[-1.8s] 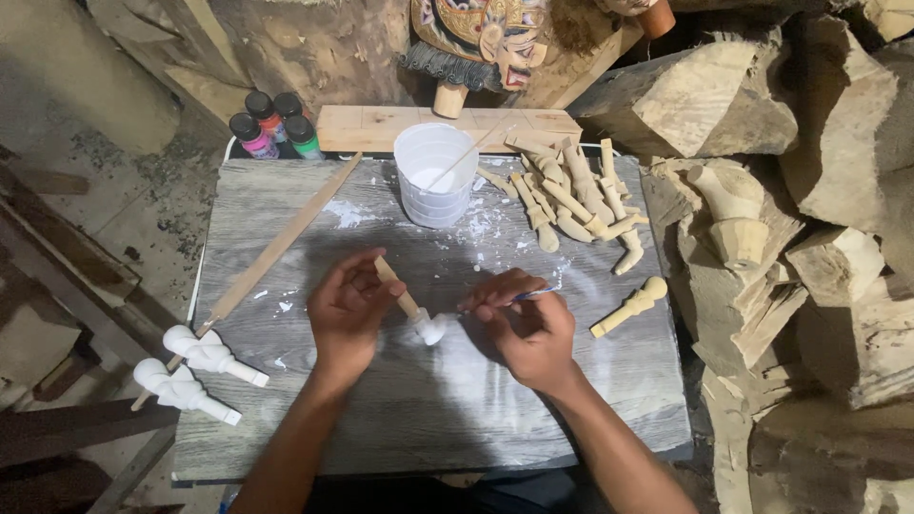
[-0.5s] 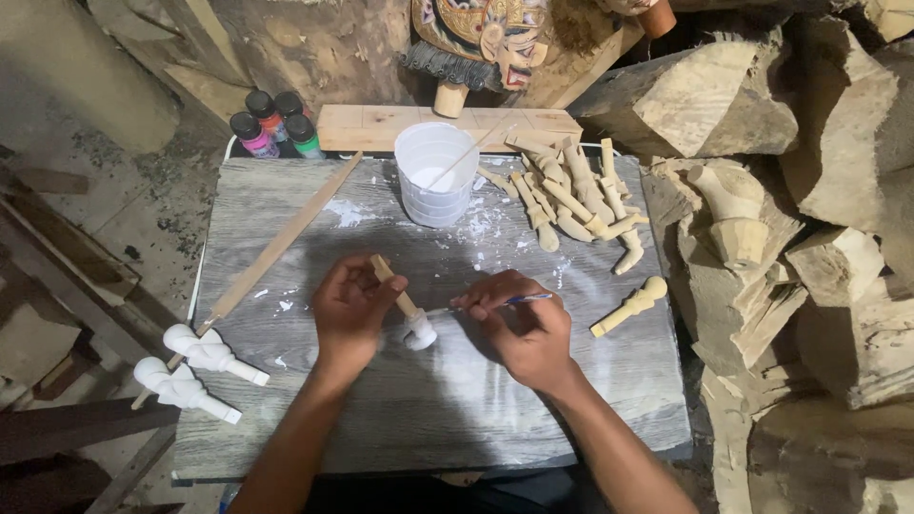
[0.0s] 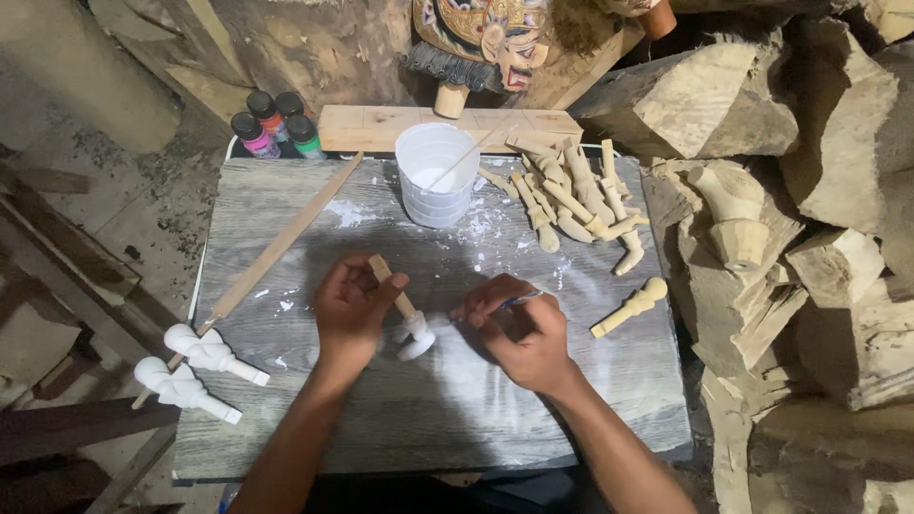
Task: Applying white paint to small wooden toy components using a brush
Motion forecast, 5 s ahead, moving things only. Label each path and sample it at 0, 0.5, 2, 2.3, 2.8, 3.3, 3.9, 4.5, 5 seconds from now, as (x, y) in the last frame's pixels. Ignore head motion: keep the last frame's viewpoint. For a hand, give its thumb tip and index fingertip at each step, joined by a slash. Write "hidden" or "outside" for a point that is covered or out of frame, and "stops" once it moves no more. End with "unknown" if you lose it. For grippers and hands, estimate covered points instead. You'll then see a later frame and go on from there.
thin blue paintbrush: (490, 307) (484, 306) (483, 313) (492, 295) (493, 297) (475, 318) (474, 317) (479, 316) (483, 319)
left hand: (401, 278)/(382, 265) (400, 274)/(379, 269) (400, 275)/(378, 270) (399, 273)/(377, 266) (389, 268)/(368, 265) (383, 262)/(359, 266) stops
right hand: (465, 310)/(477, 310) (457, 310)/(469, 312) (457, 318)/(466, 318) (478, 291)/(488, 294) (468, 296)/(482, 295) (449, 320)/(466, 316) (450, 314)/(466, 314) (458, 313)/(476, 310) (462, 308)/(474, 311)

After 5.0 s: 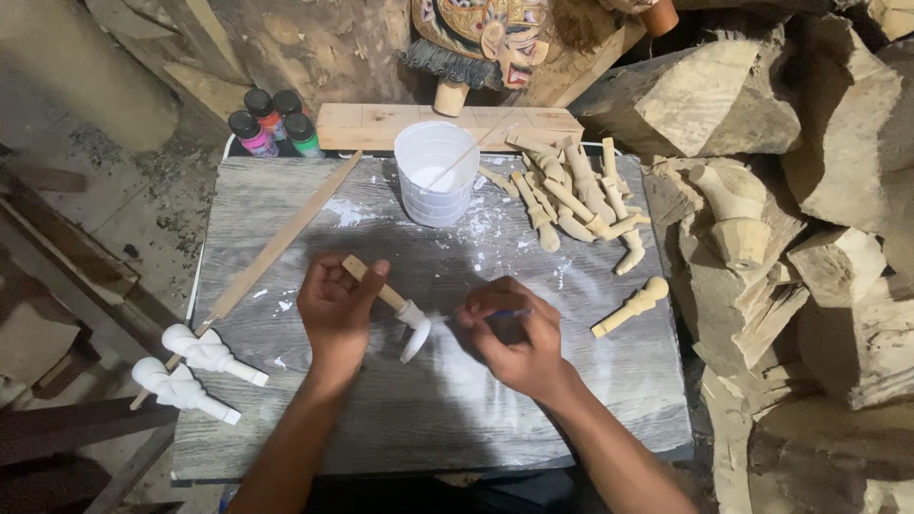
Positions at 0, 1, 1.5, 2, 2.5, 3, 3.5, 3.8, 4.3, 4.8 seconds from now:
thin blue paintbrush: (483, 320) (475, 342) (476, 331) (471, 351) (463, 347) (485, 309) (495, 307) (497, 299) (508, 299) (509, 290)
right hand: (461, 309)/(473, 311) (449, 333)/(455, 342) (452, 322)/(456, 331) (444, 341)/(448, 353) (440, 345)/(443, 352) (471, 304)/(476, 308) (468, 305)/(482, 309) (479, 292)/(495, 297) (482, 294)/(499, 298) (492, 283)/(506, 285)

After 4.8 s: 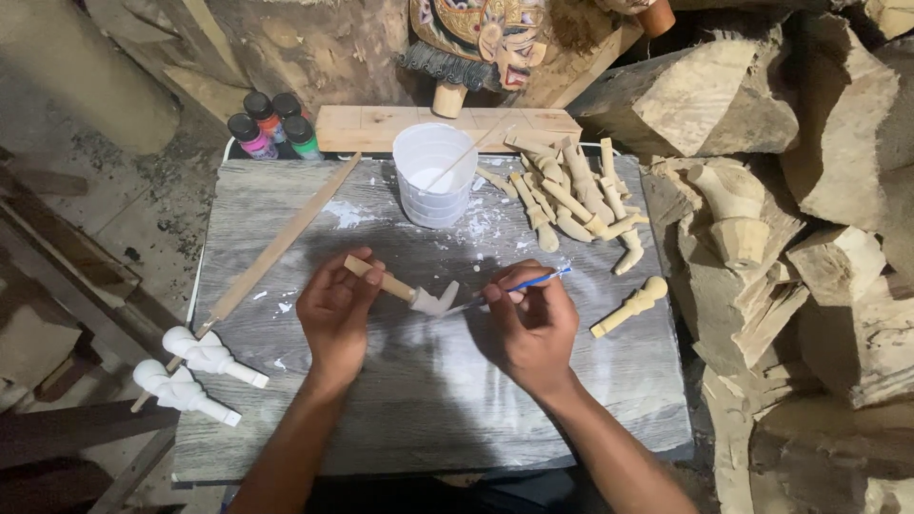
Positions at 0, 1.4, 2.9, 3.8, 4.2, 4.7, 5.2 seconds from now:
thin blue paintbrush: (507, 290) (516, 282) (513, 289) (494, 299) (506, 284) (499, 290) (487, 314)
right hand: (490, 284)/(504, 285) (507, 278)/(517, 278) (490, 277)/(503, 284) (470, 294)/(482, 297) (486, 273)/(491, 285) (478, 286)/(487, 293) (462, 308)/(466, 315)

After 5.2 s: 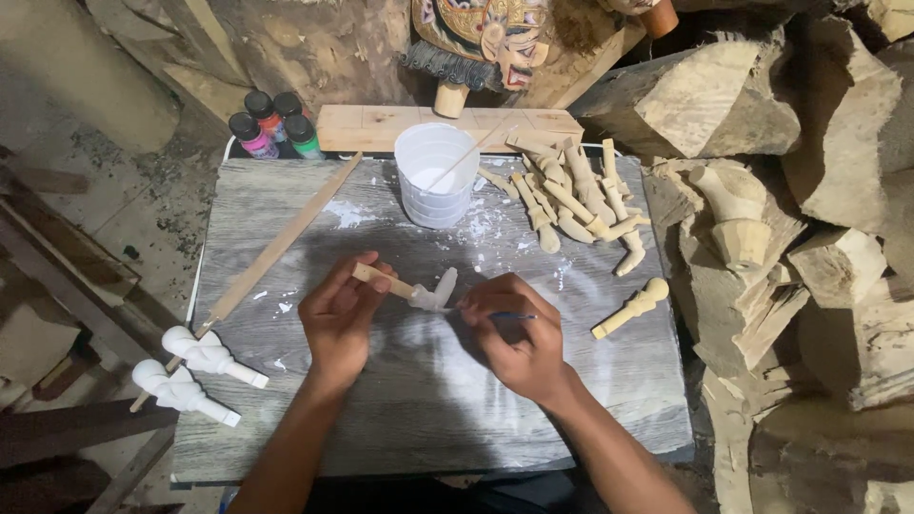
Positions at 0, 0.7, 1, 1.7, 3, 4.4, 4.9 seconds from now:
carved wooden limb with white bent end: (408, 293) (412, 296) (413, 291) (413, 293) (423, 319) stops
thin blue paintbrush: (488, 314) (510, 289) (503, 301) (503, 293) (492, 308) stops
left hand: (385, 284)/(373, 256) (387, 285)/(372, 255) (385, 284)/(373, 260) (383, 279)/(377, 245) (408, 286)/(409, 259) stops
right hand: (464, 308)/(467, 315) (491, 274)/(495, 285) (478, 292)/(486, 303) (488, 288)/(498, 293) (473, 306)/(480, 305) (470, 305)/(478, 309) (467, 310)/(472, 314)

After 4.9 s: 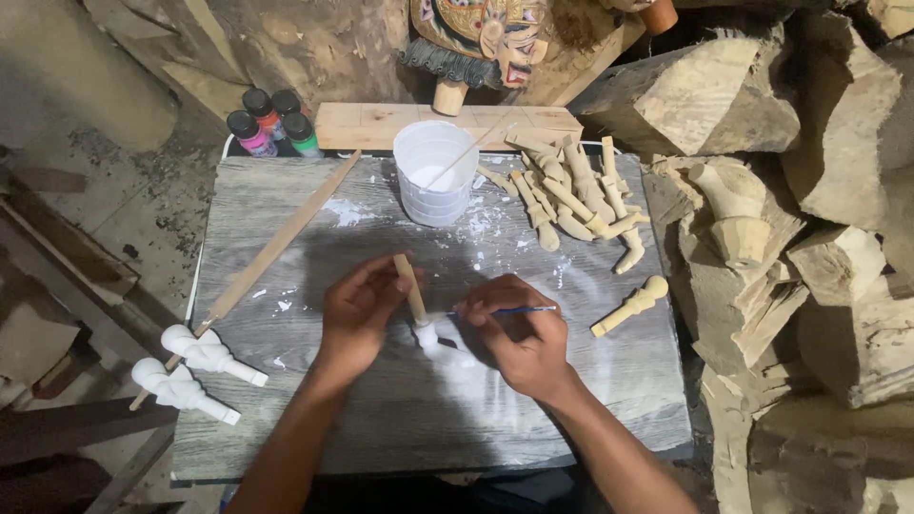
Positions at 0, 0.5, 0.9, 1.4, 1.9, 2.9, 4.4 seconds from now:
left hand: (407, 280)/(407, 254) (408, 282)/(406, 260) (409, 284)/(405, 263) (406, 282)/(401, 264) (406, 283)/(399, 264) (407, 283)/(394, 271) (407, 280)/(392, 269)

